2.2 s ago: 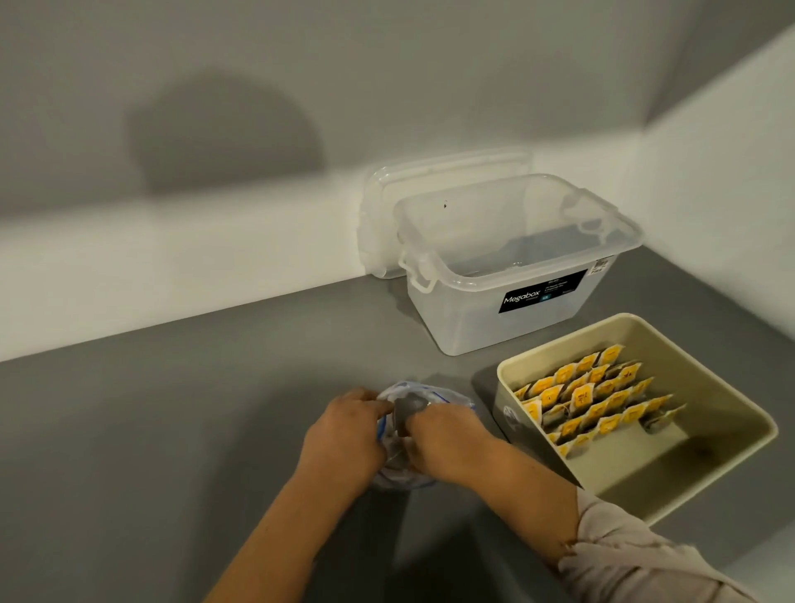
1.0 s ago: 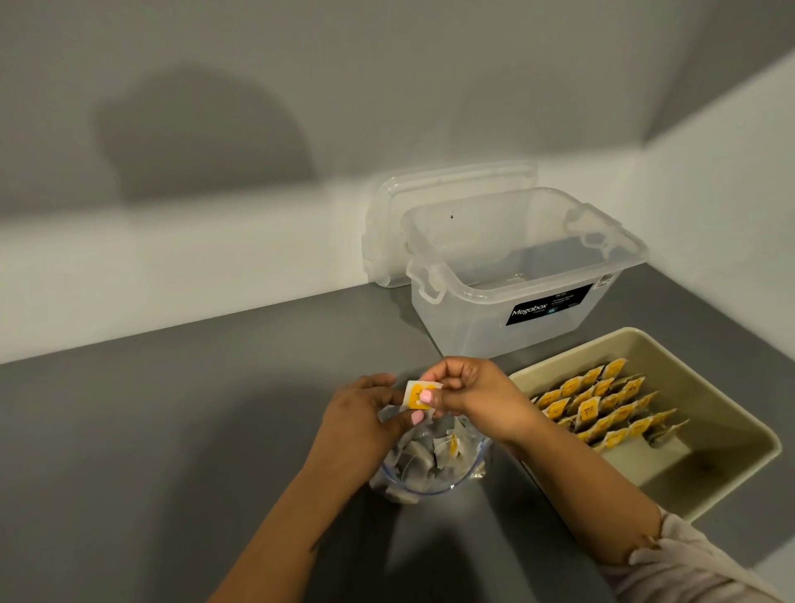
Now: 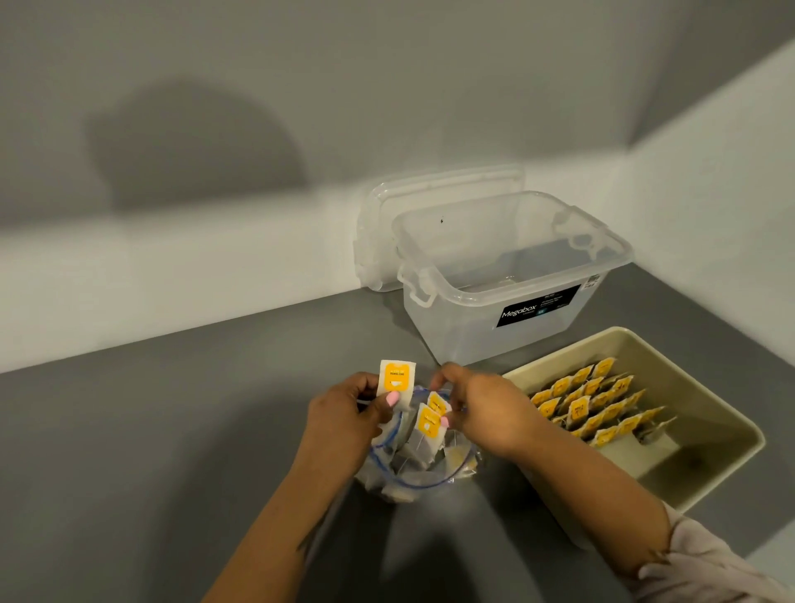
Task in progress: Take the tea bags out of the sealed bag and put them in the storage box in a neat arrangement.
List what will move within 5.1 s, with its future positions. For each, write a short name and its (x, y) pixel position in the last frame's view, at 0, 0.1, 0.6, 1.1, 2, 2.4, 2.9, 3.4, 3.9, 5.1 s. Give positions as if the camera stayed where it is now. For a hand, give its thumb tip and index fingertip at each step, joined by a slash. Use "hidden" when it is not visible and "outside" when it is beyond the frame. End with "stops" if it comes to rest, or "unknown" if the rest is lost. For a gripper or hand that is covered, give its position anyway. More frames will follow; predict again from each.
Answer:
clear zip bag with blue seal: (419, 458) (419, 459) (421, 460) (441, 452) stops
tea bag with yellow tag: (396, 382) (394, 381) (403, 385) (483, 373) (605, 391) (619, 395) (618, 399) (642, 412) (637, 454) (625, 454)
tea bag with yellow tag: (427, 430) (431, 425) (434, 419) (565, 391) (653, 446) (651, 442) (647, 444) (649, 438) stops
left hand: (393, 387)/(391, 384) (390, 386)/(389, 380) (399, 391)/(398, 384) (474, 380)/(482, 377) (598, 398)/(598, 390) (611, 402)/(616, 397) (613, 405)/(608, 395) (635, 416)/(625, 404) (596, 418)/(582, 388) (512, 409)/(520, 384)
right hand: (436, 412)/(426, 388) (440, 409)/(430, 378) (441, 405)/(434, 406) (562, 377)/(561, 371) (654, 433)/(644, 432) (650, 426)/(635, 423) (645, 436)/(631, 421) (636, 402)/(624, 390) (629, 436)/(618, 431) (591, 411)/(581, 396)

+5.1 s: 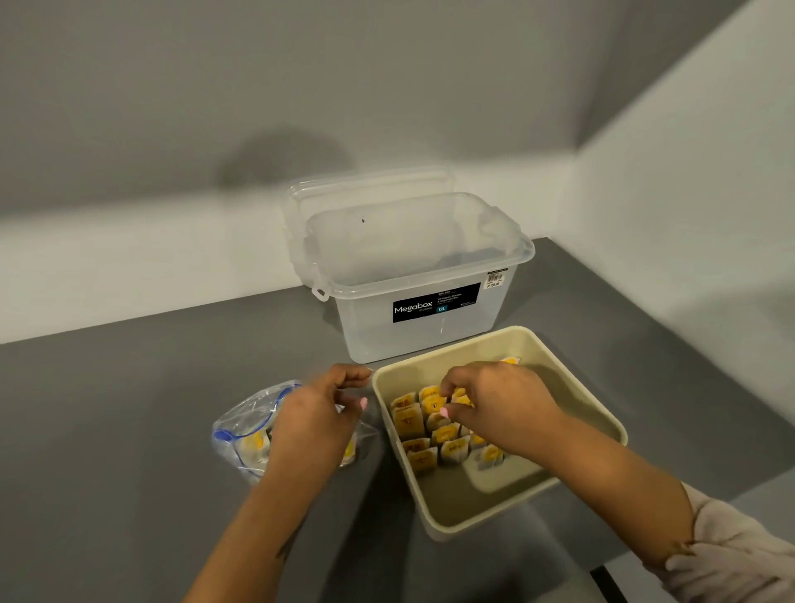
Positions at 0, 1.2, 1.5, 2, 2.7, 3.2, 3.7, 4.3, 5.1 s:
clear zip bag with blue seal: (263, 431) (289, 437) (291, 433) (277, 435) (258, 433) (259, 438) (265, 441) (269, 435) (276, 424)
tea bag with yellow tag: hidden hidden (309, 424) (299, 376) (274, 367) (279, 374) (280, 374) (268, 356) (319, 341)
tea bag with yellow tag: hidden hidden hidden hidden hidden hidden (326, 452) (291, 415) (342, 345)
left hand: (362, 397)/(370, 373) (297, 443)/(304, 383) (295, 433)/(301, 378) (283, 373)/(286, 371) (260, 373)/(262, 366) (263, 381)/(265, 376) (265, 379)/(267, 377) (256, 364)/(260, 366) (324, 357)/(334, 354)
right hand: (434, 402)/(437, 388) (323, 437)/(324, 425) (311, 411)/(304, 408) (283, 394)/(291, 361) (319, 422)/(321, 416) (312, 440)/(323, 420) (318, 428)/(327, 420) (296, 403)/(294, 396) (353, 340)/(353, 348)

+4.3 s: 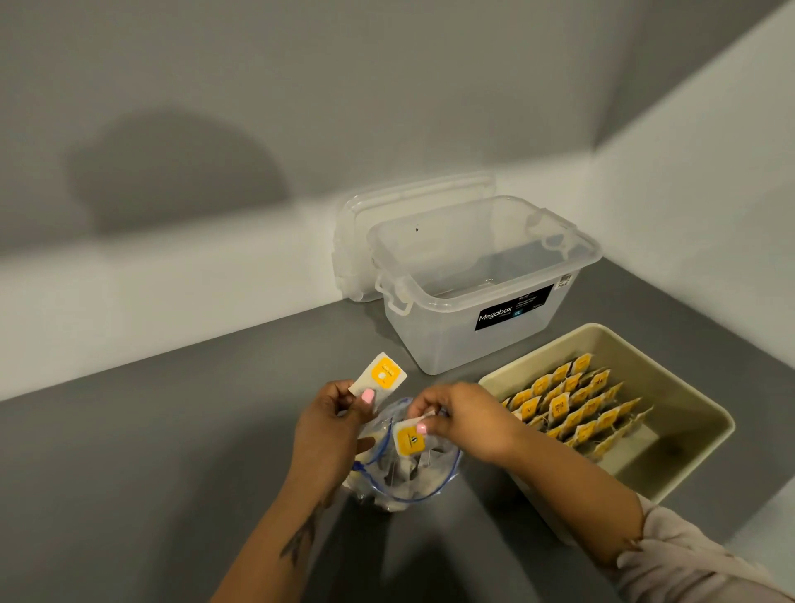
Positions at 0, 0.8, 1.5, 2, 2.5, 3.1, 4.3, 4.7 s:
clear zip bag with blue seal: (404, 463) (433, 449) stops
tea bag with yellow tag: (378, 379) (443, 357) (512, 348) (533, 349) (534, 358) (544, 368) (572, 480) (560, 482)
tea bag with yellow tag: (409, 438) (466, 360) (535, 357) (585, 410) (586, 464) (589, 469) hidden hidden
left hand: (368, 389)/(369, 390) (450, 375)/(455, 371) (518, 379)/(511, 367) (516, 369)/(518, 366) (518, 374)/(517, 368) (525, 385)/(525, 377) (533, 417)/(538, 394) (531, 415)/(536, 393)
right hand: (412, 424)/(407, 418) (475, 354)/(478, 362) (530, 349)/(535, 331) (582, 393)/(578, 391) (584, 442)/(573, 441) (583, 448)/(573, 431) (567, 455)/(550, 460) (558, 464)/(544, 464)

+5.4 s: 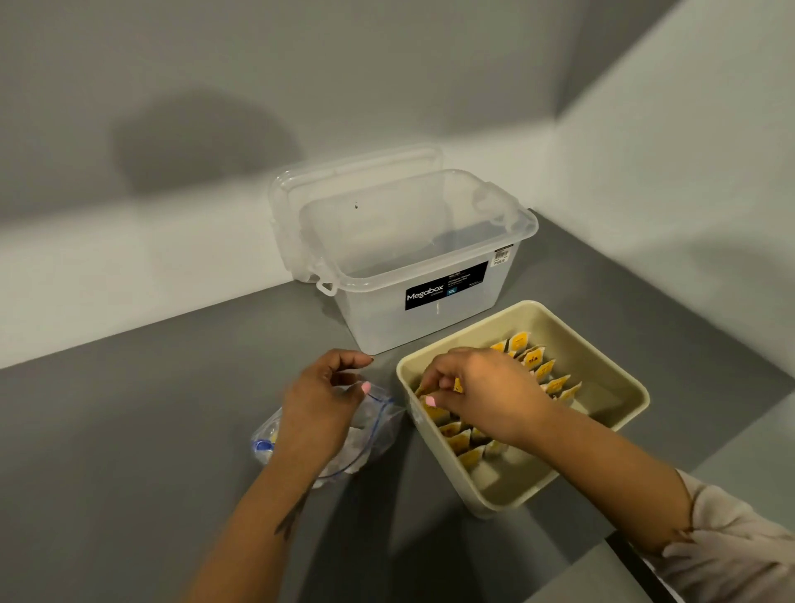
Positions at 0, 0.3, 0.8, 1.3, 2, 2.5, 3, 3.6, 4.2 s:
clear zip bag with blue seal: (342, 435) (300, 440) (290, 437) (287, 439) (272, 451) (282, 441) (290, 442) (333, 436) (333, 436)
tea bag with yellow tag: hidden hidden hidden (318, 437) (285, 391) (280, 398) (279, 394) (359, 383) (429, 390)
tea bag with yellow tag: hidden hidden hidden hidden hidden hidden (336, 407) (414, 394) (486, 464)
left hand: (367, 378)/(369, 359) (296, 415)/(309, 411) (297, 429)/(306, 404) (293, 421)/(304, 400) (278, 383)/(296, 393) (270, 390)/(281, 392) (269, 385)/(281, 386) (344, 378)/(357, 391) (415, 385)/(431, 388)
right hand: (422, 393)/(417, 381) (339, 412)/(333, 402) (327, 429)/(331, 418) (333, 423)/(323, 426) (291, 406)/(286, 393) (336, 438)/(339, 421) (340, 399)/(326, 390) (415, 377)/(411, 375) (488, 440)/(480, 445)

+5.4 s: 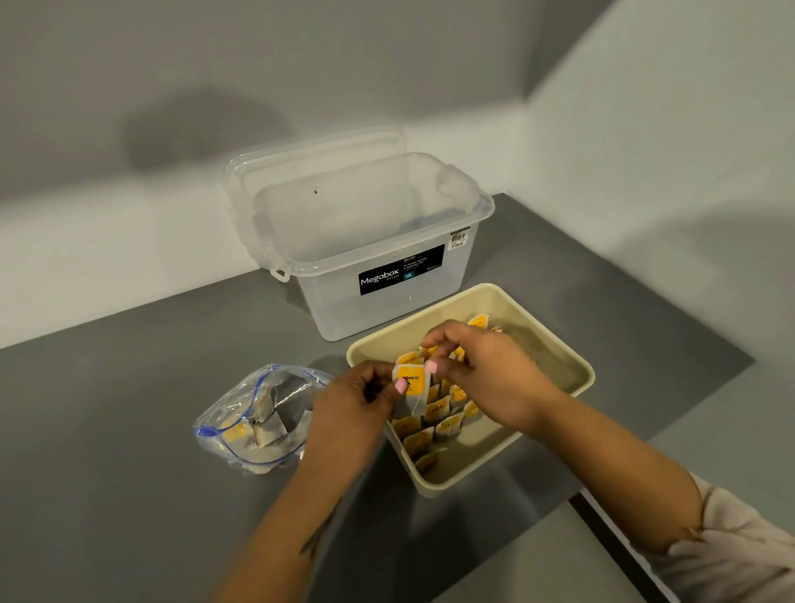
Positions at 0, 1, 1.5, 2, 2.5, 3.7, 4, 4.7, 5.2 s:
tea bag with yellow tag: (411, 387) (455, 441) stops
tea bag with yellow tag: hidden hidden hidden hidden hidden hidden (264, 441) (253, 373) (251, 363)
left hand: (403, 375)/(408, 369) (407, 400)/(413, 384) (399, 389)/(405, 371) (259, 369)/(275, 372) (235, 412)/(226, 387) (220, 406)/(233, 388) (219, 404)/(231, 387) (216, 361)/(232, 364) (238, 376)/(247, 370)
right hand: (427, 360)/(419, 345) (456, 423)/(448, 426) (460, 425)/(452, 416) (393, 367)/(391, 356) (259, 409)/(269, 398) (284, 453)/(292, 422) (271, 425)/(273, 422) (268, 385)/(248, 387) (268, 374)/(256, 372)

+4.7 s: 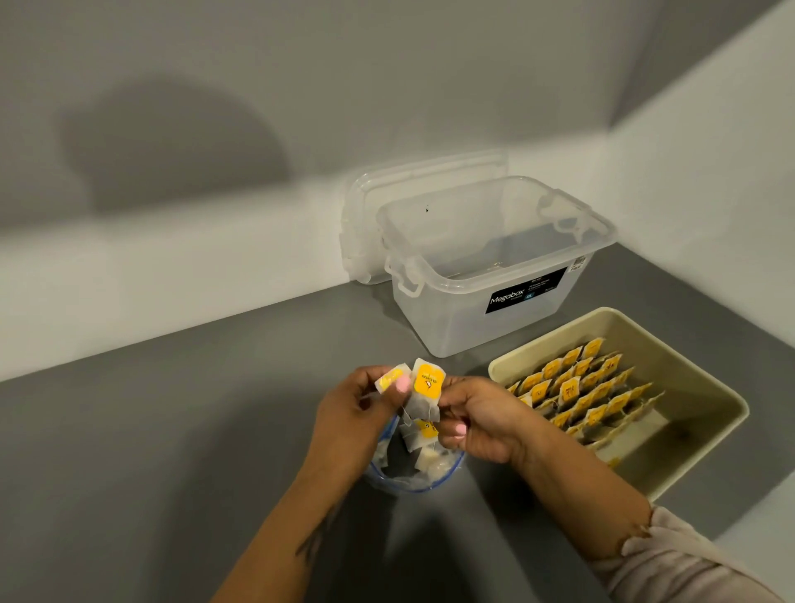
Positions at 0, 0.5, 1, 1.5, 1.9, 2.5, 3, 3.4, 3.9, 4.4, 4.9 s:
tea bag with yellow tag: (425, 388) (426, 378) (461, 379) (602, 368) (672, 404) (640, 446) stops
tea bag with yellow tag: (393, 380) (395, 380) (425, 377) (556, 363) (584, 368) (578, 368) (592, 373) (658, 385) (674, 419) (650, 431) (651, 432)
left hand: (402, 375)/(402, 377) (426, 391)/(419, 385) (449, 392)/(441, 377) (601, 381)/(567, 361) (580, 355)/(590, 356) (572, 355)/(581, 354) (594, 360)/(594, 355) (658, 380)/(657, 367) (628, 382)/(617, 354) (617, 381)/(602, 355) (614, 380)/(600, 353)
right hand: (429, 400)/(419, 402) (429, 389)/(410, 386) (454, 368)/(454, 364) (605, 360)/(598, 352) (668, 392)/(664, 388) (632, 428)/(621, 430) (641, 403)/(628, 393) (660, 374)/(662, 366) (673, 403)/(667, 402) (651, 418)/(642, 418) (651, 421)/(641, 414)

